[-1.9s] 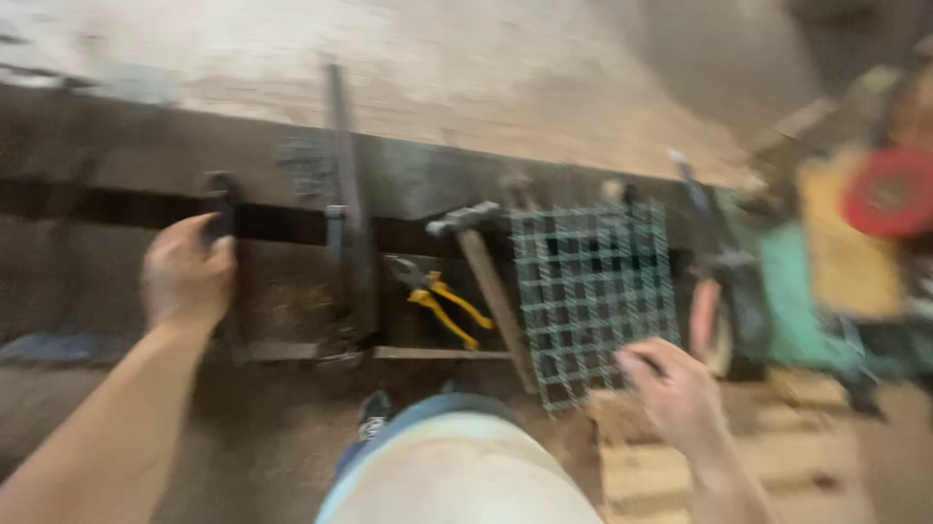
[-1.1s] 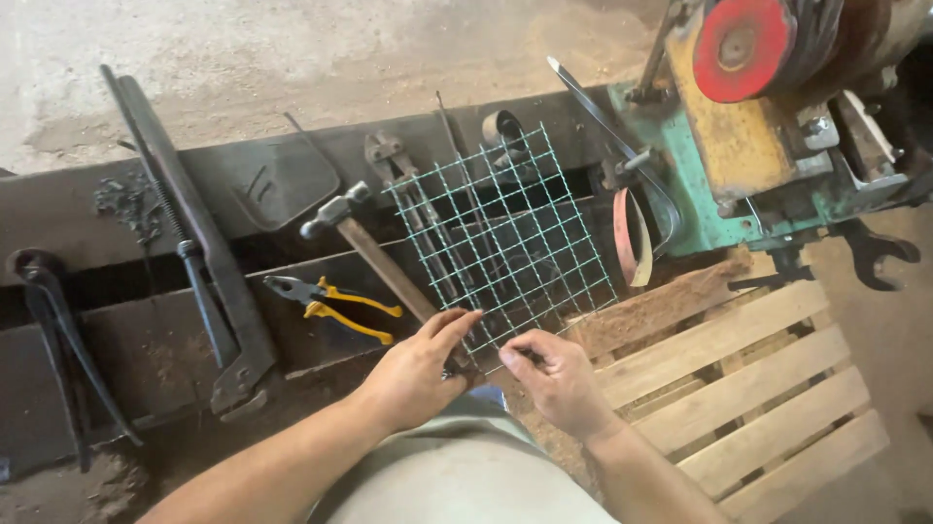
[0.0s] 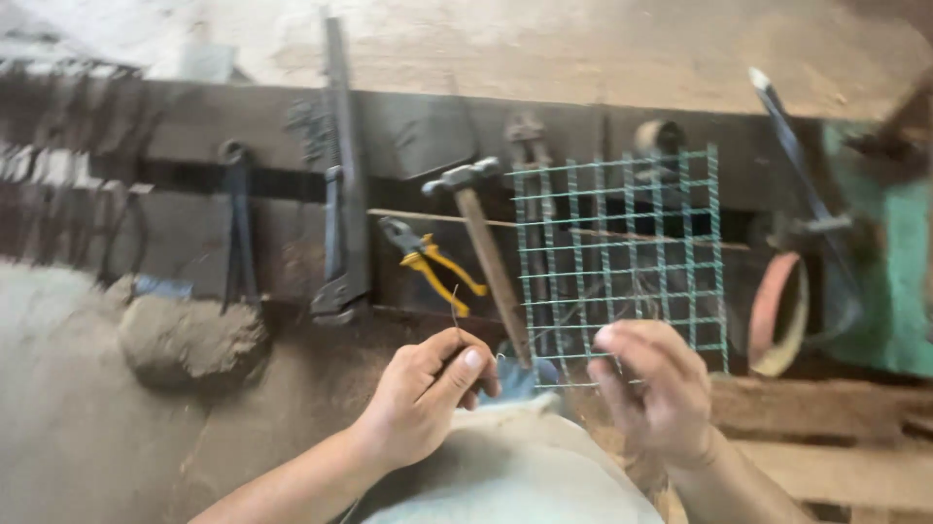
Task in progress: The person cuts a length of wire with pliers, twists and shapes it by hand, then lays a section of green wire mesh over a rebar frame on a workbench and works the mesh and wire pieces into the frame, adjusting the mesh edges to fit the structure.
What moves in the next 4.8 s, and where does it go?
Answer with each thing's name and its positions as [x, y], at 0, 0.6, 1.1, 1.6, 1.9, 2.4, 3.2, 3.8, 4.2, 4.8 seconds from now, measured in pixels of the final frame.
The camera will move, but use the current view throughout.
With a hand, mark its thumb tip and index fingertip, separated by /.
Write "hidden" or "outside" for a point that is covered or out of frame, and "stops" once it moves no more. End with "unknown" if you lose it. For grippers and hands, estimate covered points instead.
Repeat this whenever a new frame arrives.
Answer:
long thin bent wire: [481, 338] outside outside outside outside outside outside outside outside outside
left hand: [478, 350]/[488, 373] [297, 502]/outside outside outside outside outside outside outside outside outside
right hand: [595, 364]/[600, 340] outside outside outside outside outside outside outside outside outside

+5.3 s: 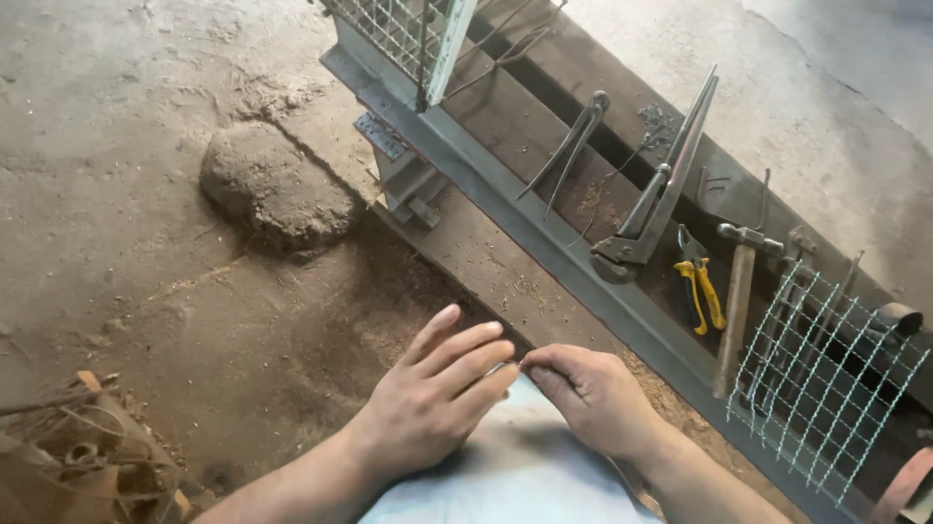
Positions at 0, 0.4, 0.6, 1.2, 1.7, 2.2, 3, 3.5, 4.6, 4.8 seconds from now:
yellow-handled pliers: [694, 274] [694, 274] [694, 274] [694, 274] [694, 274] [694, 274] [694, 274] [694, 274] [704, 254] [705, 253]
long thin bent wire: [513, 365] [500, 375] [475, 362] [471, 352] [488, 355] [532, 375] [526, 364] [562, 362] [724, 180] [723, 167]
left hand: [507, 390]/[516, 373] [478, 379]/[475, 380] [451, 373]/[461, 365] [427, 375]/[434, 369] [411, 389]/[421, 381] [415, 412]/[425, 410] [410, 402]/[430, 402] [428, 394]/[444, 387] [650, 226]/[664, 206] [657, 207]/[669, 192]
right hand: [529, 373]/[521, 370] [509, 381]/[508, 375] [489, 371]/[487, 363] [496, 404]/[494, 373] [586, 416]/[577, 394] [555, 386]/[542, 384] [542, 416]/[541, 390] [575, 390]/[571, 375] [699, 293]/[724, 251] [704, 289]/[721, 249]

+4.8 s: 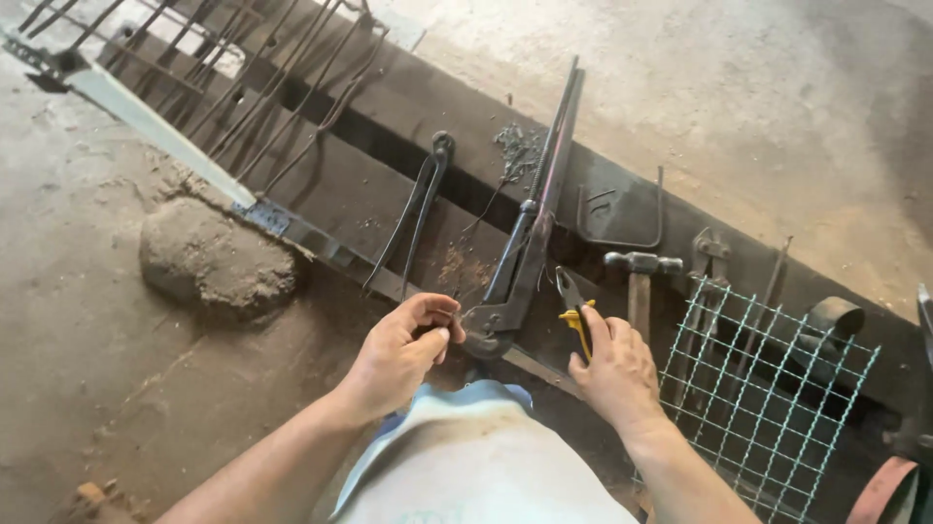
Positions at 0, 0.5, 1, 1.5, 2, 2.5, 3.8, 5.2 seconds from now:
yellow-handled pliers: [576, 311] [564, 387] [460, 385] [434, 361] [450, 362] [450, 370] [442, 375] [507, 360]
long thin bent wire: [518, 262] [501, 237] [450, 293] [412, 289] [428, 318] [440, 328] [440, 340] [533, 317]
left hand: [443, 334]/[458, 308] [428, 308]/[451, 286] [384, 326]/[413, 309] [347, 333]/[385, 303] [368, 352]/[405, 317] [377, 355]/[419, 336] [381, 366]/[391, 379] [465, 348]/[461, 368]
right hand: [575, 360]/[586, 310] [541, 435]/[540, 387] [432, 409]/[434, 379] [407, 393]/[402, 369] [426, 392]/[426, 364] [412, 396]/[415, 389] [408, 396]/[418, 403] [476, 373]/[488, 378]

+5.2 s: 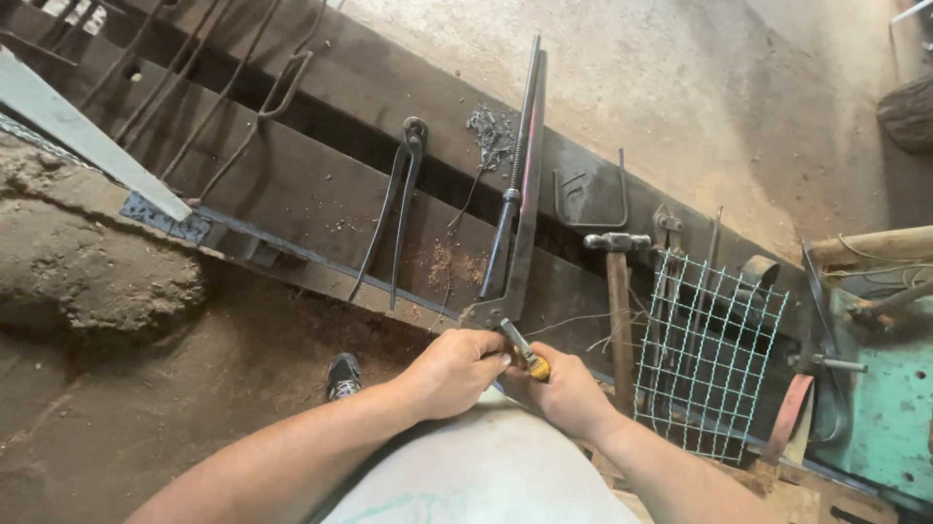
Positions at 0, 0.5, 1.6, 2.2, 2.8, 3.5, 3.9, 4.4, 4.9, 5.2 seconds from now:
yellow-handled pliers: [528, 357] [537, 332] [535, 345] [539, 348] [534, 346] [553, 350] [537, 365] [519, 373] [500, 373] [489, 377]
long thin bent wire: [583, 317] [568, 285] [552, 267] [547, 265] [558, 273] [574, 290] stops
short cut piece of wire: hidden hidden hidden hidden hidden [496, 327] [492, 332] [481, 334] [476, 352] [461, 356]
left hand: [503, 355]/[500, 375] [495, 328]/[504, 326] [504, 327]/[513, 324] [506, 328]/[513, 324] [503, 333]/[511, 333] [491, 328]/[496, 331] [483, 329]/[491, 337] [470, 336]/[478, 340] [465, 368]/[470, 363] [445, 374]/[453, 365]
right hand: [506, 376]/[518, 379] [525, 361]/[518, 363] [525, 363]/[523, 339] [537, 372]/[525, 358] [528, 367]/[524, 354] [543, 368]/[540, 377] [532, 393]/[519, 379] [515, 397]/[512, 402] [484, 397]/[478, 387] [473, 398]/[475, 398]

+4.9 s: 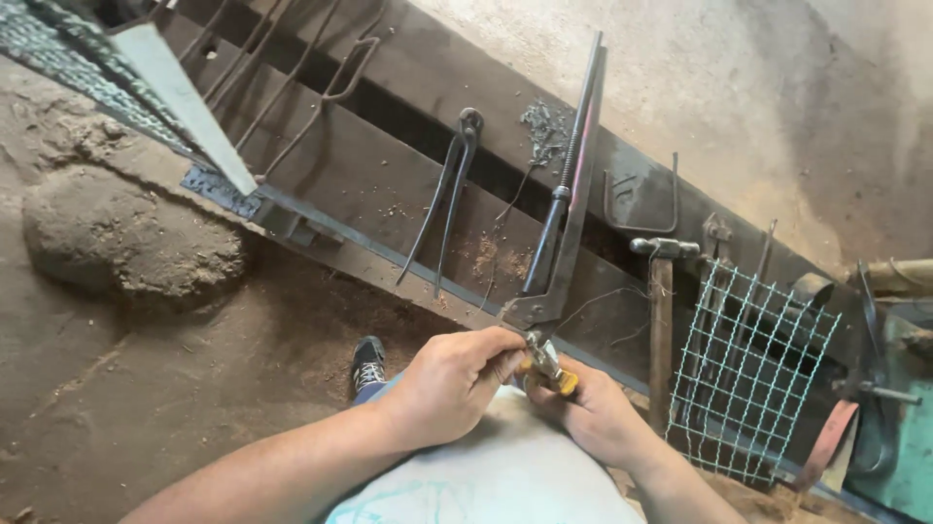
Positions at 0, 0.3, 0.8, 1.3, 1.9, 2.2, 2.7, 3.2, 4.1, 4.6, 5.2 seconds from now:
yellow-handled pliers: [547, 368] [535, 371] [528, 366] [527, 367] [526, 364] [526, 365] [524, 375] [521, 363] [523, 362] [525, 366] [526, 377]
short cut piece of wire: [528, 345] [513, 347] [500, 344] [494, 346] [492, 349] [493, 349] [495, 353] [492, 347] [501, 352] [502, 360] [505, 368]
left hand: [521, 359]/[526, 355] [501, 363]/[508, 355] [484, 362]/[487, 359] [476, 361]/[469, 364] [477, 355]/[458, 373] [477, 354]/[453, 378] [471, 364]/[452, 385] [477, 365]/[480, 359] [484, 367]/[499, 360] [485, 374]/[498, 373] [475, 381]/[496, 369]
right hand: [530, 390]/[523, 380] [519, 390]/[519, 390] [512, 384]/[505, 357] [514, 385]/[512, 337] [519, 381]/[515, 333] [519, 380]/[512, 334] [502, 386]/[511, 373] [503, 368]/[514, 354] [500, 373]/[503, 330] [497, 377]/[502, 336] [499, 382]/[507, 367]

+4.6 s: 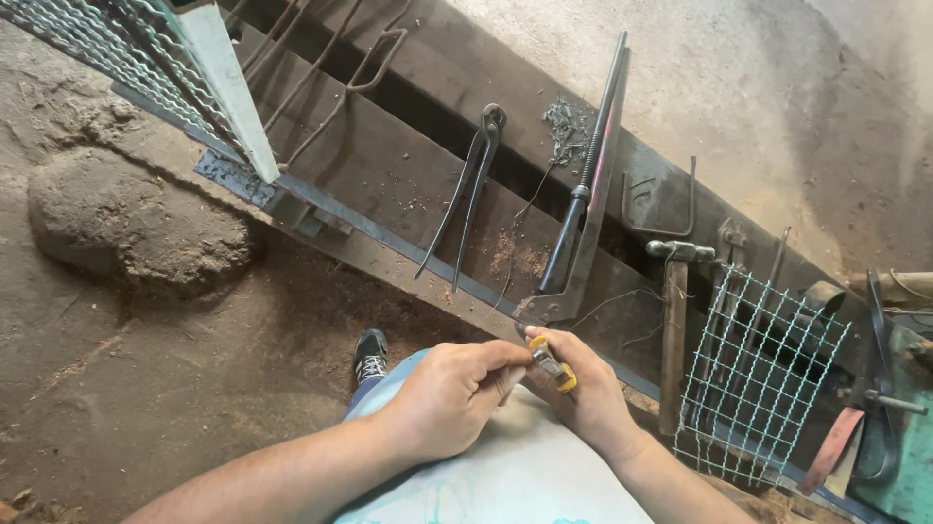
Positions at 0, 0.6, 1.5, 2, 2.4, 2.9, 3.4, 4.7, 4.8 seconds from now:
yellow-handled pliers: [551, 364] [552, 374] [546, 373] [546, 377] [548, 386] [554, 396] [545, 393] [555, 404] [550, 401]
short cut piece of wire: [532, 357] [535, 365] [528, 366] [523, 376] [525, 381] [531, 386] [522, 368] hidden hidden
left hand: [521, 370]/[533, 369] [510, 377]/[531, 366] [504, 375]/[519, 371] [492, 383]/[511, 380] [494, 392]/[512, 388] [497, 393]/[523, 394] [495, 370]/[509, 370] [503, 408]/[522, 416] [497, 404]/[522, 404]
right hand: [523, 374]/[529, 334] [525, 379]/[533, 365] [518, 384]/[517, 341] [516, 384]/[513, 357] [517, 392]/[517, 377] [519, 404]/[529, 395] [515, 416]/[512, 397] [517, 407]/[532, 409] [514, 398]/[541, 413]

